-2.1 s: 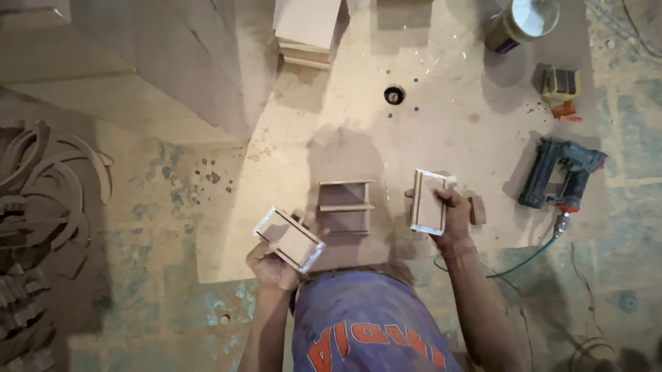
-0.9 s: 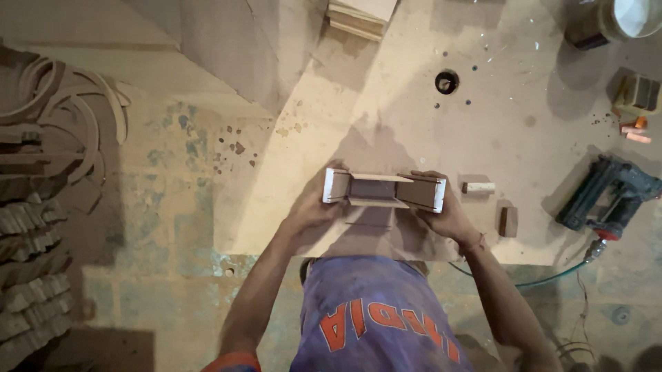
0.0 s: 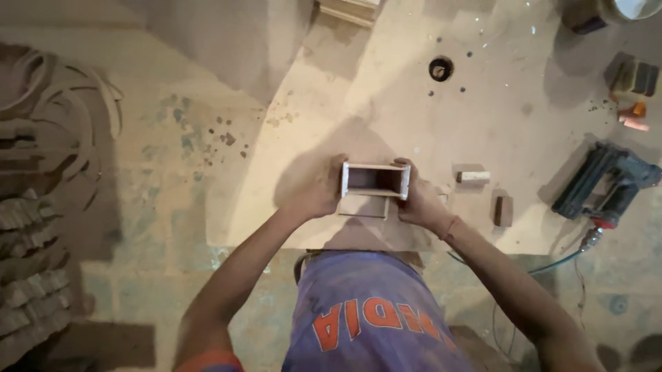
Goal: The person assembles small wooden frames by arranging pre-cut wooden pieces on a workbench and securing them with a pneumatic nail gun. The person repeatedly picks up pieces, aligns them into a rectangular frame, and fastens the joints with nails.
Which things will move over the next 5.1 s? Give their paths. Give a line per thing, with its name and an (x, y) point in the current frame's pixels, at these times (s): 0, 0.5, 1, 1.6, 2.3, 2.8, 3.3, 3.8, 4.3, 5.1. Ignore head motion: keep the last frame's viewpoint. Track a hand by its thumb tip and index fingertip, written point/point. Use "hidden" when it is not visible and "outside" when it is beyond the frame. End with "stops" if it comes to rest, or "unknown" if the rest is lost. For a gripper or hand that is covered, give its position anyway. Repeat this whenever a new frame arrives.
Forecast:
wooden box frame body: (374, 180) (376, 178) (376, 178) (377, 182) (377, 186) (376, 186) (367, 222) (370, 222) (477, 215) (470, 221)
wooden side panel with glued ends: (344, 179) (346, 176) (346, 176) hidden hidden (342, 179) (339, 219) (341, 219) (445, 212) (440, 221)
wooden side panel with glued ends: (404, 182) (406, 180) (406, 180) hidden hidden (411, 188) (397, 224) (400, 223) (508, 217) (501, 220)
flat rectangular wooden panel: (364, 208) (362, 206) (384, 237) (353, 179) (377, 181) (377, 185) (371, 194) (375, 194) (491, 188) (479, 189)
left hand: (342, 185)/(345, 152) (377, 231)/(379, 206) (380, 256)/(374, 209) (362, 194)/(353, 145) (353, 180)/(341, 143) (351, 195)/(338, 154) (337, 250)/(338, 184) (346, 244)/(348, 184) (441, 238)/(464, 188) (439, 241)/(456, 197)
right hand: (392, 201)/(397, 159) (414, 216)/(435, 192) (388, 269)/(392, 212) (375, 198)/(357, 172) (411, 176)/(415, 151) (406, 195)/(404, 157) (398, 245)/(400, 187) (401, 246)/(399, 187) (503, 245)/(518, 182) (497, 249)/(498, 191)

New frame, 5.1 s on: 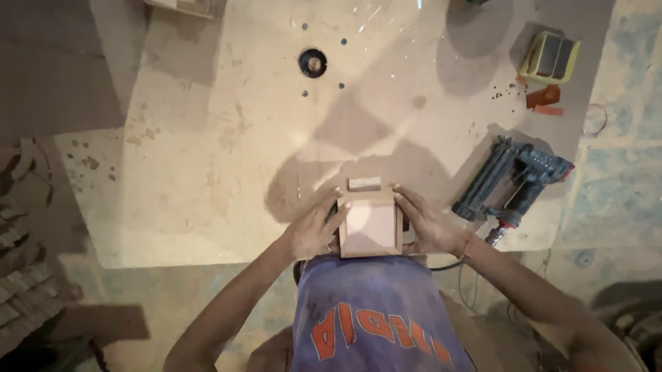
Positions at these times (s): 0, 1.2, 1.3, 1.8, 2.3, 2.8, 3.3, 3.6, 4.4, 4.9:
pneumatic nail gun: (511, 181) (459, 204) (444, 210) (434, 217) (439, 224) (440, 226) (445, 169) (433, 154) (435, 153) (441, 156)
left hand: (339, 245)/(348, 202) (398, 216)/(380, 195) (396, 216)/(379, 196) (395, 221)/(378, 199) (391, 214)/(379, 197) (392, 215)/(378, 197) (403, 226)/(380, 197) (399, 218)/(382, 197) (404, 232)/(384, 202) (406, 231)/(385, 200)
right hand: (397, 250)/(397, 191) (466, 215)/(452, 209) (448, 225)/(438, 217) (438, 235)/(434, 228) (440, 248)/(433, 237) (441, 247)/(434, 238) (465, 178)/(451, 166) (451, 161)/(440, 161) (454, 163)/(444, 161) (463, 166)/(449, 163)

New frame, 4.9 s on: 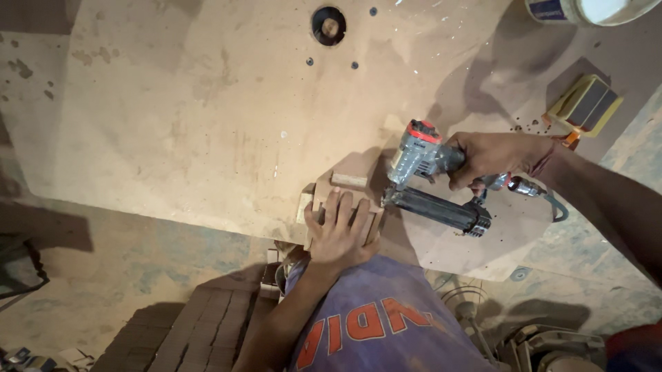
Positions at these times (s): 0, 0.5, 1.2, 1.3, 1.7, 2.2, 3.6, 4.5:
wooden box frame body: (344, 217) (345, 216) (341, 219) (340, 219) (336, 217) (345, 218) (334, 221) (337, 231)
pneumatic nail gun: (434, 176) (441, 171) (380, 150) (372, 152) (376, 148) (379, 155) (359, 181) (276, 207)
left hand: (375, 236)/(363, 202) (377, 235)/(363, 200) (333, 210)/(316, 189) (332, 209)/(316, 189) (329, 211)/(315, 186) (335, 213)/(323, 199) (326, 205)/(316, 200) (246, 186)/(266, 178)
right hand: (453, 192)/(440, 183) (460, 186)/(462, 182) (393, 158)/(399, 159) (386, 158)/(380, 160) (389, 157)/(381, 155) (391, 165)/(396, 163) (391, 210)/(361, 179) (234, 219)/(282, 201)

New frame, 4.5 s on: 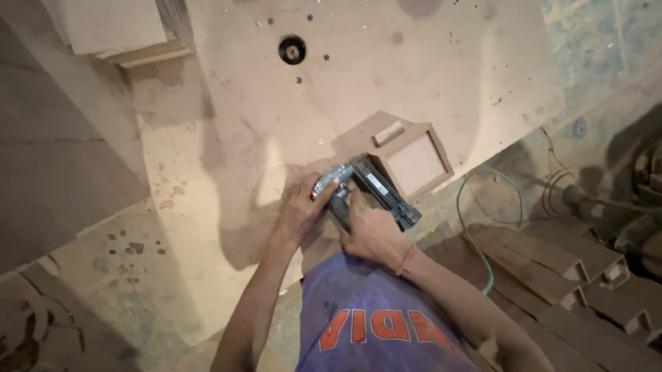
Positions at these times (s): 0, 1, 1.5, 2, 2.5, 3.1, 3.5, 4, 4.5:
wooden box frame body: (414, 165) (414, 165) (414, 165) (414, 165) (414, 165) (402, 160) (405, 160) (396, 157) (404, 157)
pneumatic nail gun: (359, 194) (361, 198) (364, 200) (364, 201) (420, 203) (484, 158) (476, 161) (465, 160) (469, 158)
left hand: (325, 206)/(335, 181) (325, 206)/(339, 185) (325, 205)/(341, 188) (325, 206)/(340, 191) (363, 211)/(345, 178) (426, 176)/(430, 145) (433, 174)/(434, 147) (419, 175)/(421, 149) (431, 177)/(427, 149)
right hand: (340, 225)/(359, 185) (342, 232)/(362, 188) (347, 240)/(366, 196) (347, 243)/(367, 196) (429, 256)/(436, 192) (493, 160)/(488, 160) (485, 166)/(468, 165) (475, 169)/(466, 164) (478, 167)/(467, 162)

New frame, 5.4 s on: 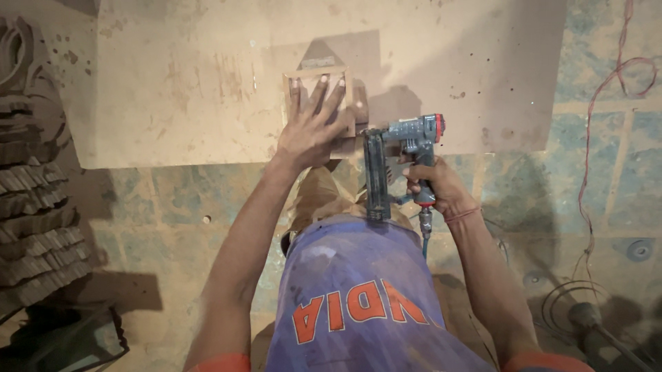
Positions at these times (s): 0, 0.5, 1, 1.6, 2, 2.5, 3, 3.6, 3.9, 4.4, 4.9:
wooden box frame body: (319, 101) (318, 101) (319, 102) (319, 103) (319, 103) (319, 103) (319, 103) (319, 103) (319, 103) (319, 103) (320, 115)
pneumatic nail gun: (403, 156) (403, 157) (405, 158) (392, 158) (383, 169) (383, 168) (385, 170) (386, 171) (389, 184) (371, 215) (295, 204)
left hand: (337, 145)/(360, 107) (340, 148)/(355, 98) (338, 150)/(356, 98) (337, 162)/(336, 152) (364, 167)/(347, 144) (363, 169)/(353, 157) (362, 173)/(350, 152) (363, 175)/(349, 157) (336, 180)/(333, 168) (281, 135)/(318, 125) (289, 129)/(320, 149)
right hand: (407, 173)/(402, 163) (407, 176)/(401, 164) (408, 175)/(403, 165) (383, 186)/(393, 148) (388, 213)/(379, 171) (386, 218)/(377, 173) (385, 219)/(383, 177) (385, 215)/(381, 178) (390, 210)/(395, 172) (369, 226)/(376, 221) (290, 215)/(292, 209)

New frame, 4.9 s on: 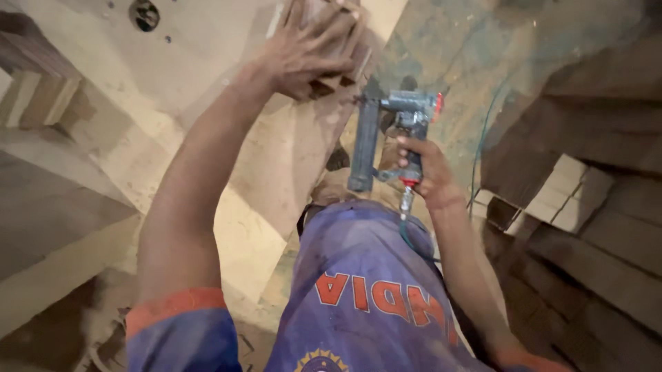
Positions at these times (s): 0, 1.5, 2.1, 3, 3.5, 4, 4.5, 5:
pneumatic nail gun: (393, 129) (374, 132) (418, 109) outside outside outside outside outside
left hand: (317, 94)/(354, 68) (312, 95)/(361, 48) (343, 104)/(345, 96) (423, 30)/(415, 39) (432, 32)/(427, 49) (430, 19)/(425, 34) outside/(415, 18) (427, 1)/(415, 15)
right hand: (402, 139)/(396, 137) (375, 150)/(373, 138) (422, 129)/(415, 110) outside outside outside outside outside

